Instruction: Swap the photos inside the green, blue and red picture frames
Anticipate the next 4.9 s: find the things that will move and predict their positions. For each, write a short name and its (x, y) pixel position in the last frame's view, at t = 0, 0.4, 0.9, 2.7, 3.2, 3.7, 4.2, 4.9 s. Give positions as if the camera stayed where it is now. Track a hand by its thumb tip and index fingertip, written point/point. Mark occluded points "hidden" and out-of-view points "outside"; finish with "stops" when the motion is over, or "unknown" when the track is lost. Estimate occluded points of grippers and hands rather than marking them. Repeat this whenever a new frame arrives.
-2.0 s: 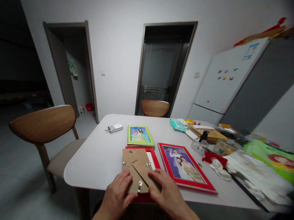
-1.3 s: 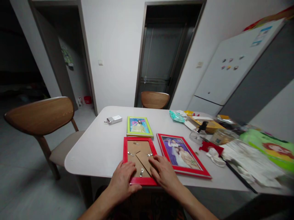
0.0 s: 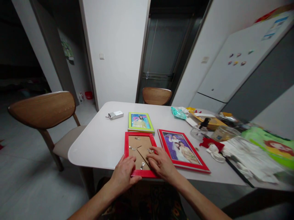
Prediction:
red picture frame: (142, 153) (141, 151) (141, 153) hidden (173, 132) (182, 145) stops
green picture frame: (140, 122) (140, 122) (140, 122) (140, 122) (140, 122) (140, 122) (141, 121) (139, 139)
right hand: (150, 159)/(146, 157) (144, 174)/(140, 171) (131, 148)/(129, 150) (168, 145)/(165, 146) (192, 140)/(188, 138) (195, 144)/(197, 149) (153, 129)/(153, 127) (148, 155)/(145, 138)

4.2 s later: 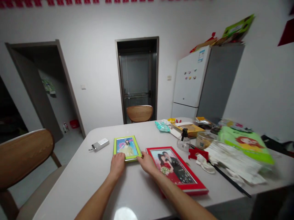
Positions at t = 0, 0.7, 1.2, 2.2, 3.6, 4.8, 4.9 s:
green picture frame: (126, 148) (121, 178) (128, 195) (127, 194) (125, 197) (128, 202) (128, 202)
brown backing board of green frame: hidden hidden (125, 195) (122, 197) (123, 197) (109, 193) (105, 193)
left hand: (124, 161)/(126, 157) (112, 185)/(112, 170) (109, 206)/(105, 186) (110, 207)/(107, 188) (109, 210)/(108, 189) (104, 193)/(106, 194) (96, 193)/(99, 195)
right hand: (139, 156)/(139, 152) (130, 202)/(123, 180) outside/(109, 215) (131, 189)/(129, 188) (122, 173)/(122, 173) (120, 198)/(118, 188) (120, 196)/(118, 186)

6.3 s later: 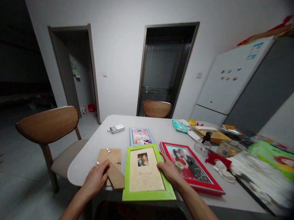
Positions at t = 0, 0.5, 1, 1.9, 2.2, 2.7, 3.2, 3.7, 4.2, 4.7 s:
brown backing board of green frame: (109, 166) (103, 166) (103, 166) (103, 166) (103, 166) (103, 166) (103, 166) (103, 166) (104, 165) (121, 164)
photo of woman in yellow dress: (145, 169) (136, 157) (123, 170) (123, 161) (130, 160) (148, 172) (145, 171) stops
left hand: (107, 173)/(111, 163) (145, 177)/(148, 160) (107, 178)/(106, 164) (122, 181)/(128, 164) (126, 165)/(129, 159) (135, 189)/(135, 172) (143, 208)/(141, 182) (138, 206)/(141, 184) (102, 188)/(102, 171) (123, 186)/(122, 170)
right hand: (158, 164)/(158, 152) (151, 160)/(154, 148) (158, 170)/(156, 164) (129, 158)/(127, 153) (141, 159)/(140, 155) (155, 163)/(150, 155) (151, 161)/(151, 160) (149, 163)/(149, 158) (110, 185)/(113, 171) (139, 180)/(133, 169)

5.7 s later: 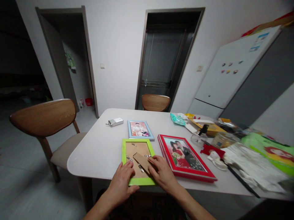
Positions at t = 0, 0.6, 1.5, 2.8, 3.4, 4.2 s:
left hand: (136, 190)/(135, 177) (136, 188)/(134, 179) (133, 188)/(133, 179) (139, 179)/(141, 169) (138, 177)/(143, 168) (134, 187)/(131, 178)
right hand: (150, 167)/(147, 161) (150, 160)/(149, 161) (141, 171)/(137, 170) (146, 168)/(139, 159) (145, 167)/(140, 157) (144, 171)/(139, 169)

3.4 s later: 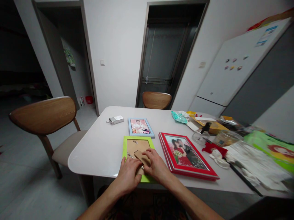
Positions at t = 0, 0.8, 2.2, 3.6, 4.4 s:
green picture frame: (140, 157) (138, 158) (141, 158) (140, 155) (191, 148)
left hand: (139, 175)/(144, 166) (135, 185)/(132, 175) (136, 185)/(129, 177) (137, 180)/(140, 171) (180, 163)/(175, 149)
right hand: (146, 165)/(141, 155) (145, 169)/(140, 167) (129, 159)/(129, 160) (163, 143)/(160, 141) (202, 147)/(198, 142)

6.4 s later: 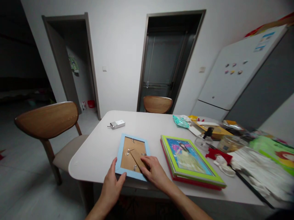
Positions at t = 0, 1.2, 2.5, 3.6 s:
blue picture frame: (134, 156) (137, 159) (139, 160) (142, 164)
brown backing board of blue frame: (134, 155) (137, 157) (139, 160) (137, 155)
left hand: (123, 172)/(117, 159) (130, 182)/(128, 175) (130, 184)/(128, 176) (131, 172)/(128, 157)
right hand: (142, 167)/(140, 159) (138, 173)/(136, 173) (140, 149)/(139, 151) (143, 160)/(140, 154)

